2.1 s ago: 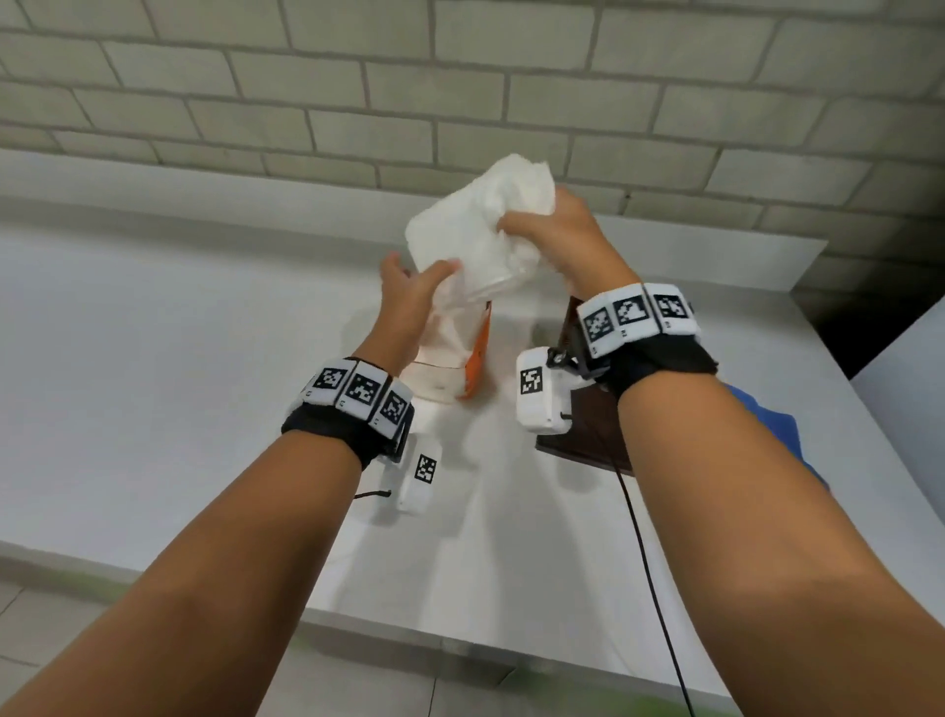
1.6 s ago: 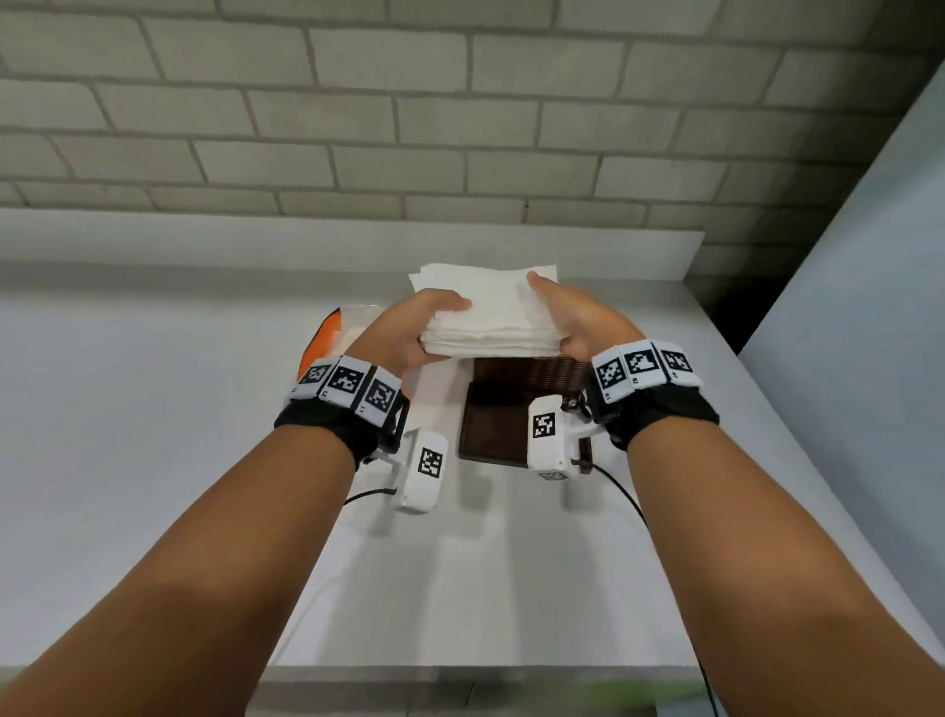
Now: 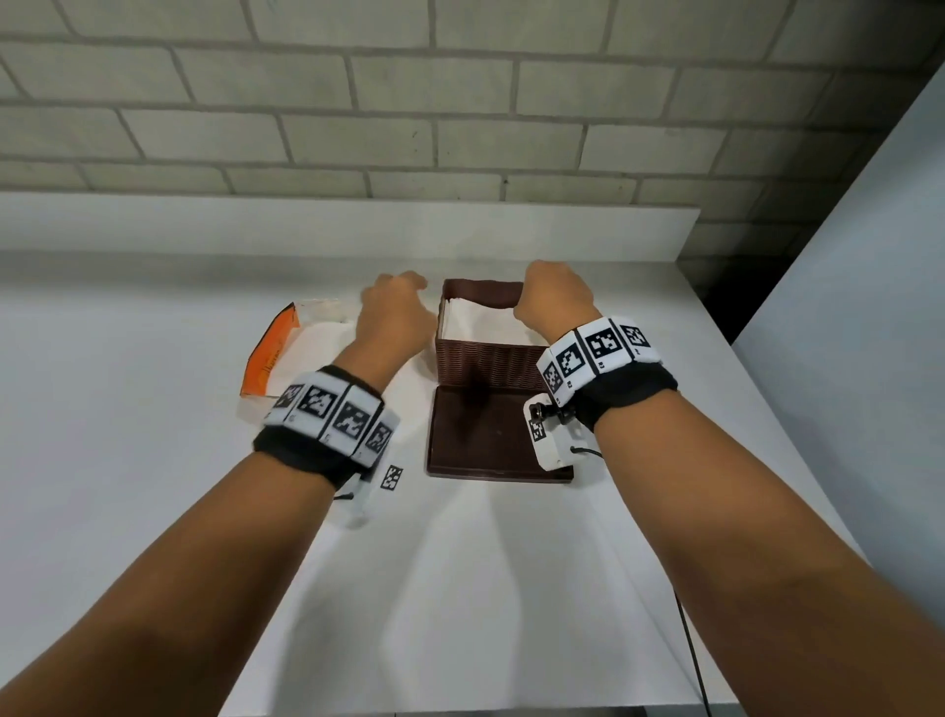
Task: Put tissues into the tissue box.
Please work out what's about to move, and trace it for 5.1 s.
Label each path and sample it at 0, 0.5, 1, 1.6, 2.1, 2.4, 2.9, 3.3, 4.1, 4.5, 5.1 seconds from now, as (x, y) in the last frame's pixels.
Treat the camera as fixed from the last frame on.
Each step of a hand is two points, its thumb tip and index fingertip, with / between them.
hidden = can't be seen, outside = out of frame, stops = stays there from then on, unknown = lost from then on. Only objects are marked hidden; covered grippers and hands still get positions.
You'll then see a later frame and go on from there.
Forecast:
white tissue stack: (310, 352) (310, 352) (310, 352) hidden hidden hidden hidden (275, 360) (308, 263) (402, 274) (509, 275)
orange and clear tissue wrapper: (292, 355) (292, 355) (292, 355) (292, 355) (292, 355) (292, 355) (292, 355) (300, 383) (323, 377) (299, 352) (299, 352)
left hand: (413, 306)/(420, 278) (274, 485)/(272, 471) unknown
right hand: (533, 299)/(533, 291) (505, 330)/(514, 328) unknown

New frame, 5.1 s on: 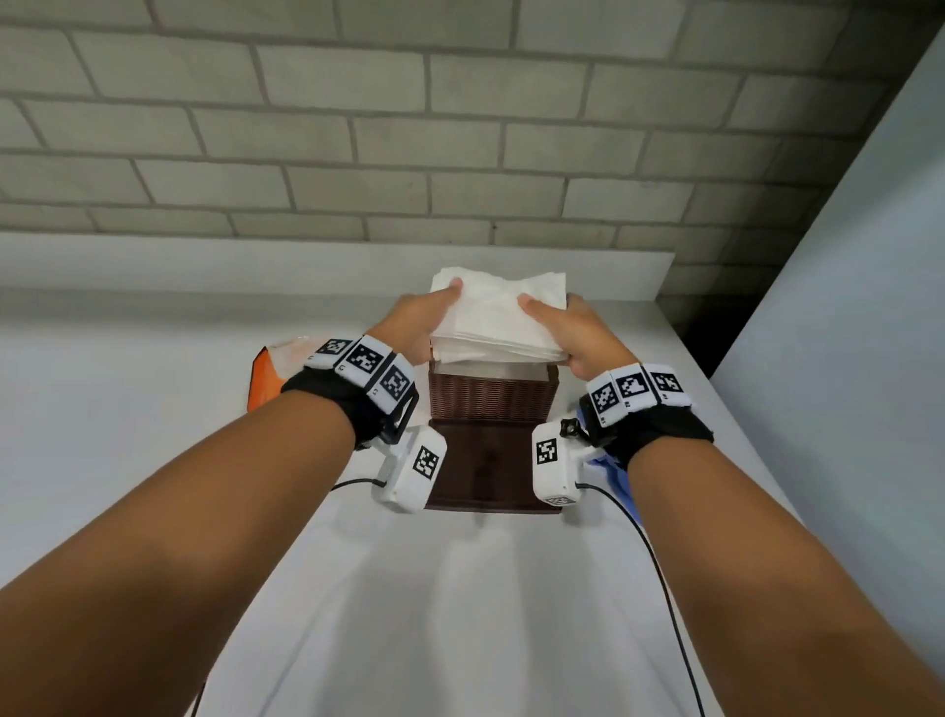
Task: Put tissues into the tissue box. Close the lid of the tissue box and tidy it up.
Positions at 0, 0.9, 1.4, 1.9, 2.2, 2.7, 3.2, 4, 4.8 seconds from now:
white tissue stack: (498, 315) (492, 341) (488, 334) (487, 341) (487, 345) (487, 345) (487, 345) hidden hidden
flat brown lid: (490, 466) (490, 466) (490, 466) (490, 466) (490, 466) (484, 469) (498, 407) (490, 334) (489, 339)
left hand: (470, 281)/(458, 309) (457, 335)/(451, 337) (488, 360)/(482, 333) (489, 363)/(467, 338) (447, 356)/(443, 328) (423, 447)/(423, 450) (438, 352)/(445, 390) (433, 340)/(441, 343) (436, 339)/(433, 334)
right hand: (518, 298)/(534, 301) (528, 327)/(532, 332) (500, 350)/(498, 345) (496, 361)/(496, 342) (563, 338)/(557, 345) (543, 454)/(554, 452) (563, 380)/(572, 377) (537, 328)/(553, 311) (534, 334)/(547, 324)

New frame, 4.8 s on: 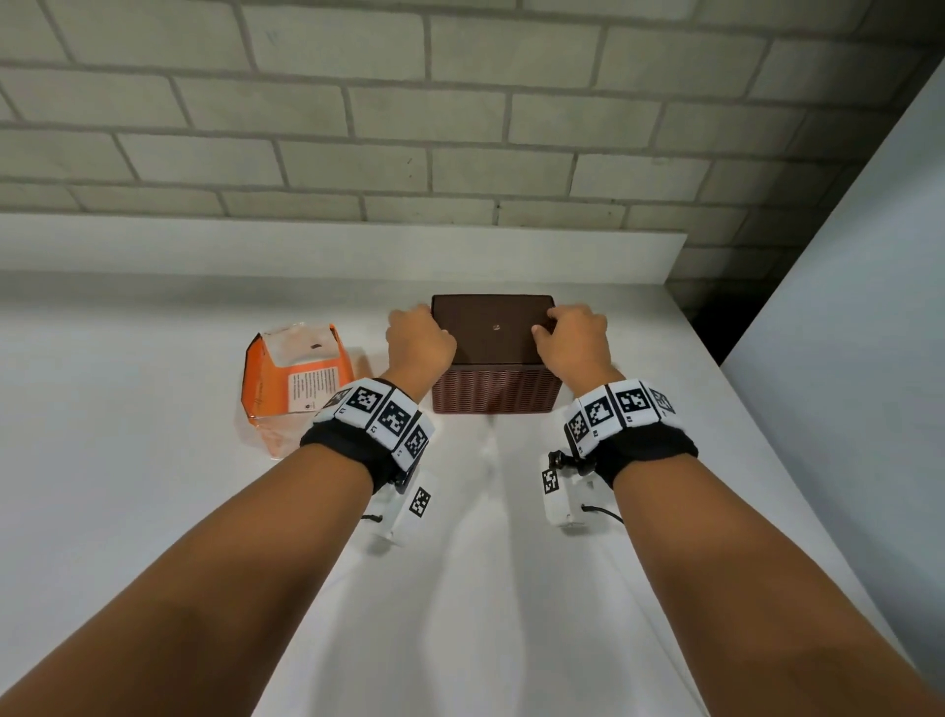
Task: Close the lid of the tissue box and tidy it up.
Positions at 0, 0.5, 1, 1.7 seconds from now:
brown woven tissue box: (495, 384) (495, 384) (498, 379) (504, 323)
left hand: (438, 326)/(435, 321) (470, 318)/(453, 290) (454, 298)/(423, 293) (421, 238)/(483, 297)
right hand: (541, 321)/(553, 310) (519, 317)/(530, 295) (537, 301)/(558, 296) (596, 258)/(561, 309)

